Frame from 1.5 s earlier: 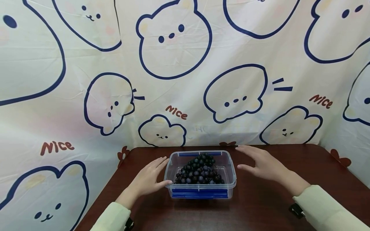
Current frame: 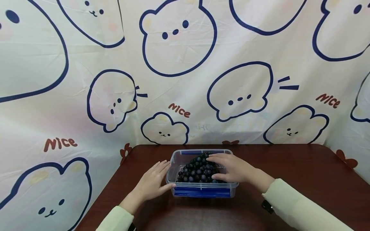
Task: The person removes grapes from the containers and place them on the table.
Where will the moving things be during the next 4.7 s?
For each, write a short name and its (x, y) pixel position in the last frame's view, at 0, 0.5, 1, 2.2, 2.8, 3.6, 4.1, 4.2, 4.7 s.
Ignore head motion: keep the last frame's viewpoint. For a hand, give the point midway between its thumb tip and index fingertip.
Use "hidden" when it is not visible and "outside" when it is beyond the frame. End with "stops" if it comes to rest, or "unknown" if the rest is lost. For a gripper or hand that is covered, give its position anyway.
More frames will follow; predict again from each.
right hand: (206, 168) (201, 171) (199, 175) (199, 176) (196, 176) (196, 173) (195, 169) stops

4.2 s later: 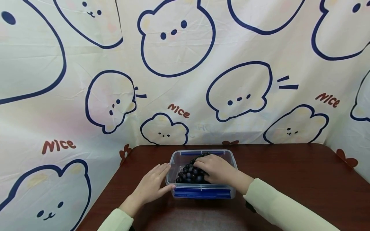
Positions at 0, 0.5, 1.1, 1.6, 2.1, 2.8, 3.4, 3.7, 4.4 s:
bunch of dark purple grapes: (200, 172) (200, 171) (201, 168) (204, 162) (208, 157) (217, 147) (230, 141) (235, 140) (249, 137)
right hand: (195, 169) (194, 167) (197, 162) (202, 155) (207, 151) (220, 142) (233, 139) (240, 138) (252, 137)

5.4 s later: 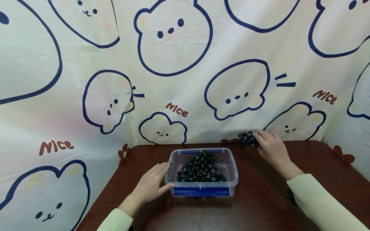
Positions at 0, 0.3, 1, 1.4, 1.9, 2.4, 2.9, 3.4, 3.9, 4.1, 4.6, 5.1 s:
bunch of dark purple grapes: (251, 139) (249, 142) (249, 144) (249, 146) (251, 148) (252, 150) (255, 152) (257, 154) stops
right hand: (254, 139) (253, 141) (252, 143) (252, 144) (253, 147) (255, 150) (255, 154) stops

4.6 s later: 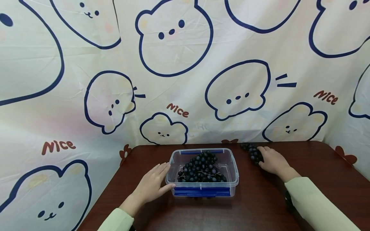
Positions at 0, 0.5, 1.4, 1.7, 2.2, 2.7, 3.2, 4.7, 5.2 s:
right hand: (255, 155) (254, 154) (243, 147) (236, 145) (222, 145) (209, 149) (201, 155) (196, 160) (197, 161)

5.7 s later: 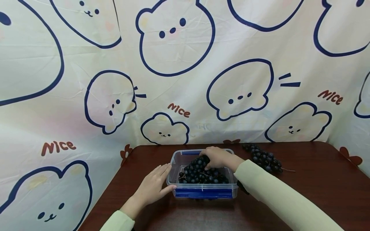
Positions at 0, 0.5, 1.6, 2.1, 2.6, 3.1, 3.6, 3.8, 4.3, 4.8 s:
bunch of greenish-black grapes: (201, 162) (201, 163) (201, 163) (200, 163) (200, 163) (200, 161) (202, 159) (202, 158) (204, 155) (207, 151)
right hand: (198, 163) (197, 164) (196, 163) (196, 161) (195, 159) (195, 156) (198, 154) (199, 154) (201, 151) (205, 148)

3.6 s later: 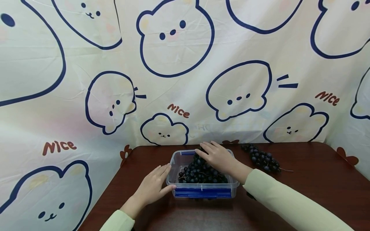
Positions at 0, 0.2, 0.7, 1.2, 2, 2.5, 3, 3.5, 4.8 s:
bunch of greenish-black grapes: (201, 159) (202, 158) (203, 155) (207, 151) (216, 142) (228, 136) (242, 133) (258, 134) (288, 137)
right hand: (197, 154) (198, 154) (200, 151) (204, 148) (213, 139) (226, 133) (242, 131) (258, 132) (290, 136)

